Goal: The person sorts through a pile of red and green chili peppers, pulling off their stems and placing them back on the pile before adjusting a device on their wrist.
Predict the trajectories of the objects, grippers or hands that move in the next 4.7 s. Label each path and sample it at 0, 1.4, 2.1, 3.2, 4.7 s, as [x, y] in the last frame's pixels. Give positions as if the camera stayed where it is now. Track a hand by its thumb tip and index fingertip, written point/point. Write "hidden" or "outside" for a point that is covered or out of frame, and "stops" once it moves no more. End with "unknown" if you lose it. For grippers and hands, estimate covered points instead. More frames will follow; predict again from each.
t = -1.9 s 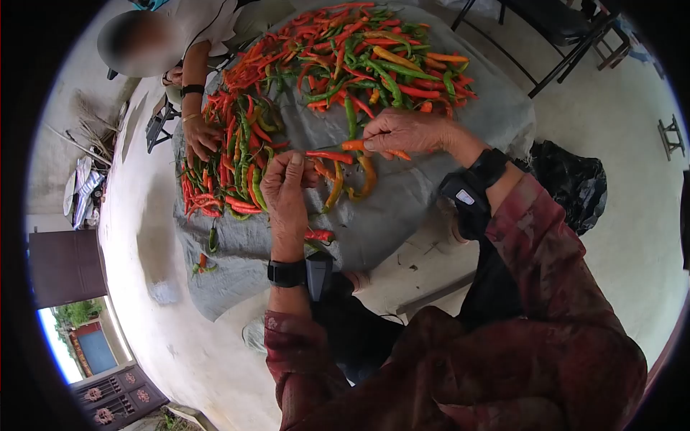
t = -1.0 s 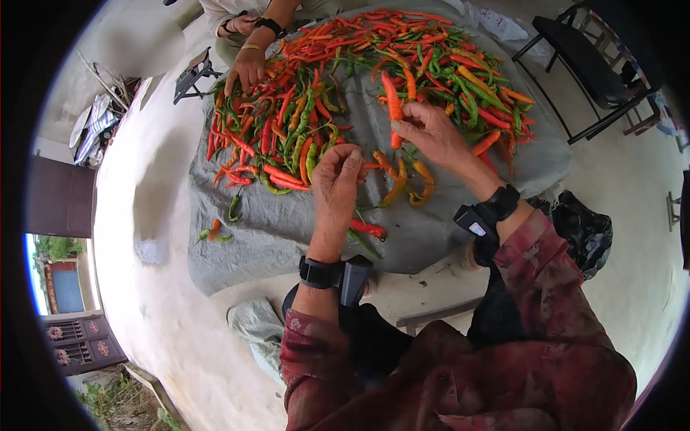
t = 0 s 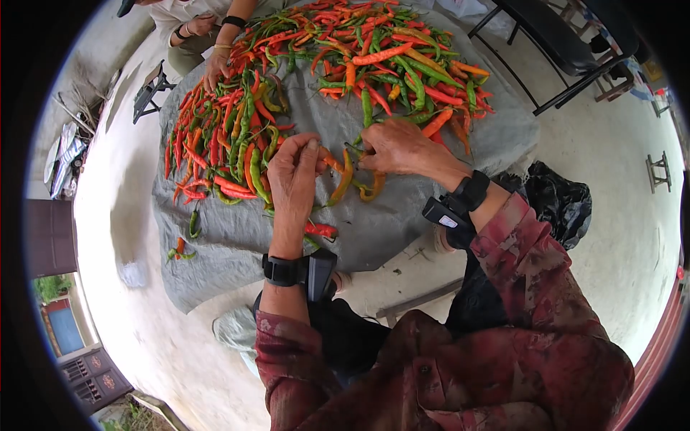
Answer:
hooked yellow-orange chili pepper: [377, 183] [393, 100] [393, 100] hidden hidden
yellow-orange chili pepper: [344, 179] [350, 132] [382, 77] hidden hidden
small orange chili pepper: [331, 162] hidden [344, 156] hidden hidden
left hand: [314, 142]/[319, 138] [351, 164]/[339, 154] [340, 161]/[342, 147] [364, 170]/[364, 152] [322, 157]/[316, 156]
right hand: [365, 162]/[378, 151] [345, 146]/[362, 155] [357, 161]/[361, 155] [359, 125]/[356, 120] [368, 143]/[362, 138]

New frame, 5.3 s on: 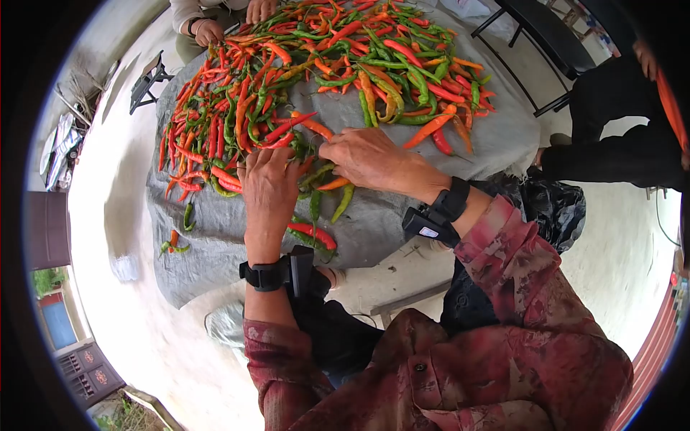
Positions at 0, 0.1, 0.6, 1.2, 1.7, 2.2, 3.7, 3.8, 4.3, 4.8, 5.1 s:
olive green chili pepper: [317, 175] [316, 157] [343, 105] [364, 84] [364, 84] [364, 84] hidden hidden hidden hidden hidden
bright green chili pepper: hidden hidden hidden [362, 139] [350, 122] [351, 127] hidden hidden hidden hidden hidden
straight orange chili pepper: [334, 184] [334, 184] [334, 184] [334, 184] [334, 159] [346, 163] [352, 93] [346, 106] [410, 62] stops
left hand: [293, 162]/[290, 154] [288, 161]/[283, 152] [330, 148]/[326, 154] [339, 178]/[337, 163] [334, 165]/[327, 149] [335, 156]/[327, 147] [309, 145]/[298, 132] [338, 155]/[333, 156] [318, 152]/[312, 151] [288, 151]/[284, 147] [290, 145]/[287, 140]
right hand: [339, 168]/[335, 158] [337, 157]/[335, 146] [335, 118]/[332, 115] [374, 134]/[364, 131] [360, 117]/[363, 114] [363, 107]/[364, 116] [348, 114]/[336, 128] [341, 121]/[328, 139] [322, 131]/[324, 125] [328, 148]/[328, 128] [326, 151]/[325, 137]

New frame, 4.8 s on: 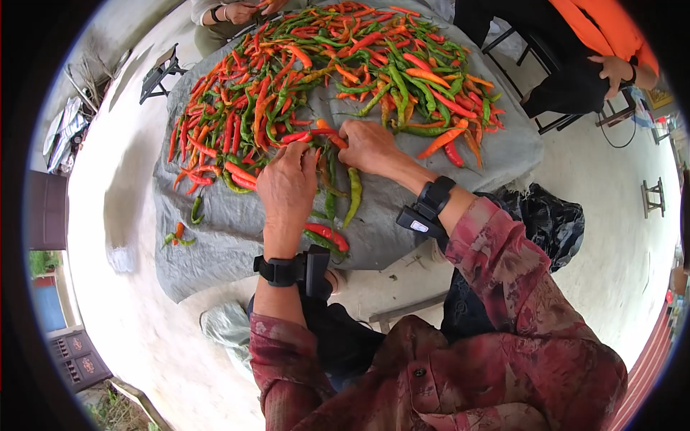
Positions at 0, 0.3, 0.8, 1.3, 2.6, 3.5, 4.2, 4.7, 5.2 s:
curved orange chili pepper: [332, 135] [335, 140] [349, 134] [351, 136] [415, 89] stops
light green chili pepper: [355, 195] [355, 195] [355, 195] [355, 195] [391, 112] [424, 90] stops
slender red chili pepper: [303, 136] [303, 136] [303, 136] [303, 136] [303, 136] [346, 127] [368, 118] [391, 102] [454, 105]
left hand: [310, 151]/[305, 147] [312, 146]/[310, 141] [312, 157]/[303, 152] [324, 147]/[322, 134] [363, 153]/[360, 147] [339, 147]/[331, 139] [350, 150]/[344, 141] [319, 150]/[315, 133] [320, 138]/[319, 122]
right hand: [345, 152]/[345, 133] [343, 155]/[343, 142] [366, 138]/[359, 122] [364, 136]/[358, 128] [379, 112]/[382, 125] [353, 142]/[361, 151] [374, 102]/[372, 118] [389, 92]/[385, 111] [339, 167]/[347, 167]

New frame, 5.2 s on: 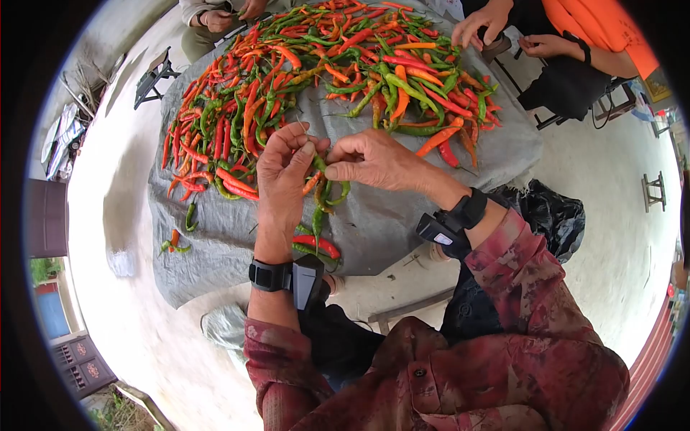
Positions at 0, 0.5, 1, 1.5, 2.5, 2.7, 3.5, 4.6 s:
curved green chili pepper: [330, 176] [357, 83] [351, 55] [351, 55] [351, 55] [351, 55] [351, 55] hidden
dark green chili pepper: hidden [335, 159] [347, 143] [363, 127] hidden hidden hidden hidden
brownish green chili pepper: hidden hidden hidden hidden [322, 176] [324, 175] [344, 112] hidden
long green chili pepper: hidden hidden hidden [319, 217] [319, 217] [319, 217] [319, 217] [310, 185]
glossy red chili pepper: [318, 244] [318, 244] [318, 244] [318, 244] [318, 244] [318, 244] [318, 244] [319, 187]
left hand: [307, 144]/[305, 127] [334, 166]/[324, 142] [339, 156]/[331, 145] [311, 154]/[303, 139] [312, 168]/[304, 162] [320, 177]/[309, 172] [274, 145]/[279, 155] [279, 169]/[281, 167]
right hand: [326, 173]/[336, 172] [388, 79]/[378, 99] [349, 158]/[340, 144] [360, 125]/[358, 131] [336, 180]/[333, 172] [330, 188]/[328, 176] [354, 150]/[362, 141] [338, 185]/[326, 175]

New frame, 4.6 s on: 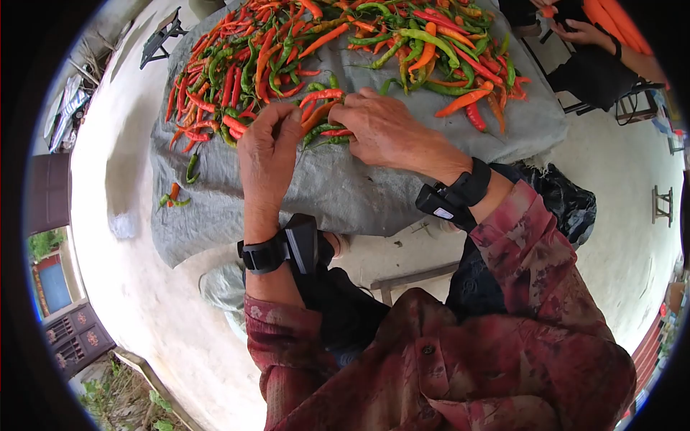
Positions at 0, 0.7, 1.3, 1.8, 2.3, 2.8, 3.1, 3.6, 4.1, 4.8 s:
long green chili pepper: [327, 130] [409, 118] [397, 119] [398, 66] [441, 7] hidden hidden hidden hidden hidden
glossy red chili pepper: [336, 134] [421, 139] stops
left hand: [293, 110]/[295, 110] [346, 134]/[344, 116] [379, 125]/[375, 120] [401, 121]/[389, 128] [374, 109]/[367, 111] [301, 61]/[317, 61] [334, 104]/[332, 92] [319, 84]/[322, 75] [330, 67]/[336, 60] [374, 97]/[374, 90]
right hand: [356, 134]/[344, 123] [416, 113]/[403, 103] [398, 111]/[401, 101] [393, 72]/[393, 69] [443, 25]/[429, 34] [327, 162]/[309, 186] [335, 209]/[309, 216] [329, 208]/[308, 214] [352, 123]/[368, 122] [333, 229]/[307, 222]

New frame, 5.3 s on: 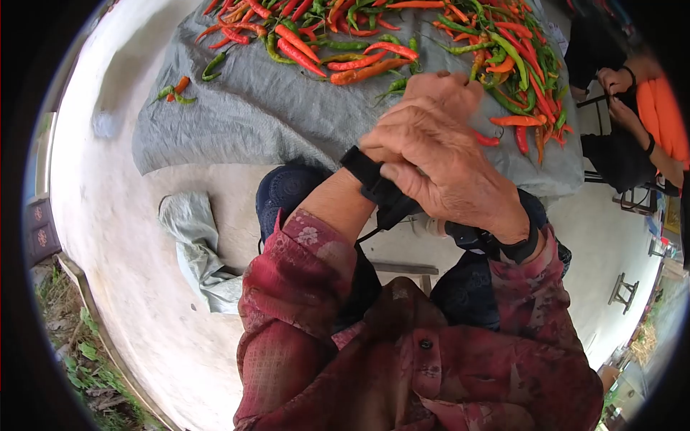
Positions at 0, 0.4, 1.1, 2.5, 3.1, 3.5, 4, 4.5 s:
left hand: [458, 111]/[464, 101] [442, 104]/[452, 92] [465, 48]/[468, 49] [658, 294]/[674, 284] [650, 165]/[669, 202] [679, 240]/[681, 251] [642, 300]/[646, 285] [635, 229]/[632, 229]
right hand: [384, 186]/[373, 155] [378, 189]/[365, 152] [431, 137]/[447, 95] [548, 380]/[536, 393] [557, 351]/[477, 357] [522, 407]/[444, 368] [525, 318]/[442, 346] [537, 357]/[449, 336]

